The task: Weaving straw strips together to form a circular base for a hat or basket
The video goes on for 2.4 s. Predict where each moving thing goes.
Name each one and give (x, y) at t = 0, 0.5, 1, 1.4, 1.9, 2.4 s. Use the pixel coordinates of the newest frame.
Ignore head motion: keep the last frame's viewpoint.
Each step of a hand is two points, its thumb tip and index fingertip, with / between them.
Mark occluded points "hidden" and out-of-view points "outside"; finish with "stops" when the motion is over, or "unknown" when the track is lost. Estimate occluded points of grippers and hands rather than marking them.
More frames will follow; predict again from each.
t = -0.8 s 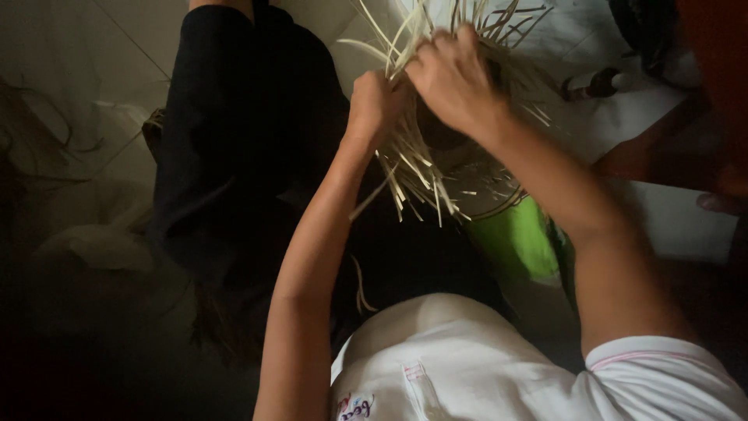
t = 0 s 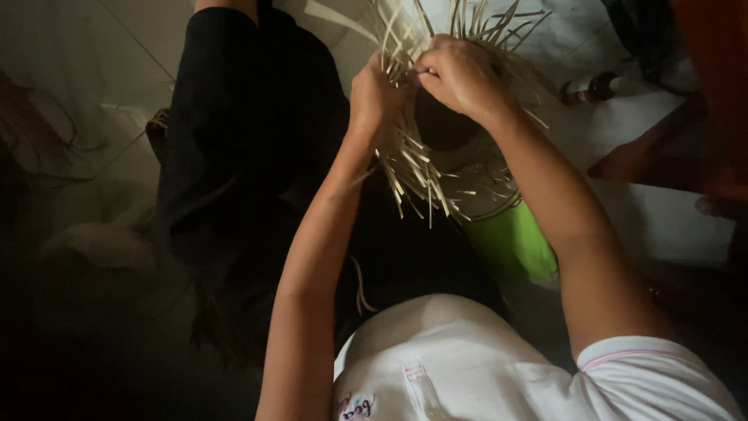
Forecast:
partly woven straw basket: (450, 111) (436, 105) (432, 100) (427, 100) (426, 98) (432, 100)
left hand: (411, 86)/(396, 67) (367, 75)/(371, 64) (360, 106)/(357, 108) (354, 103)/(354, 99) (349, 101)/(352, 95) (357, 100)/(357, 95)
right hand: (425, 77)/(423, 74) (378, 98)/(377, 108) (346, 144)/(346, 145) (401, 95)/(389, 85) (361, 78)/(367, 79) (359, 84)/(369, 81)

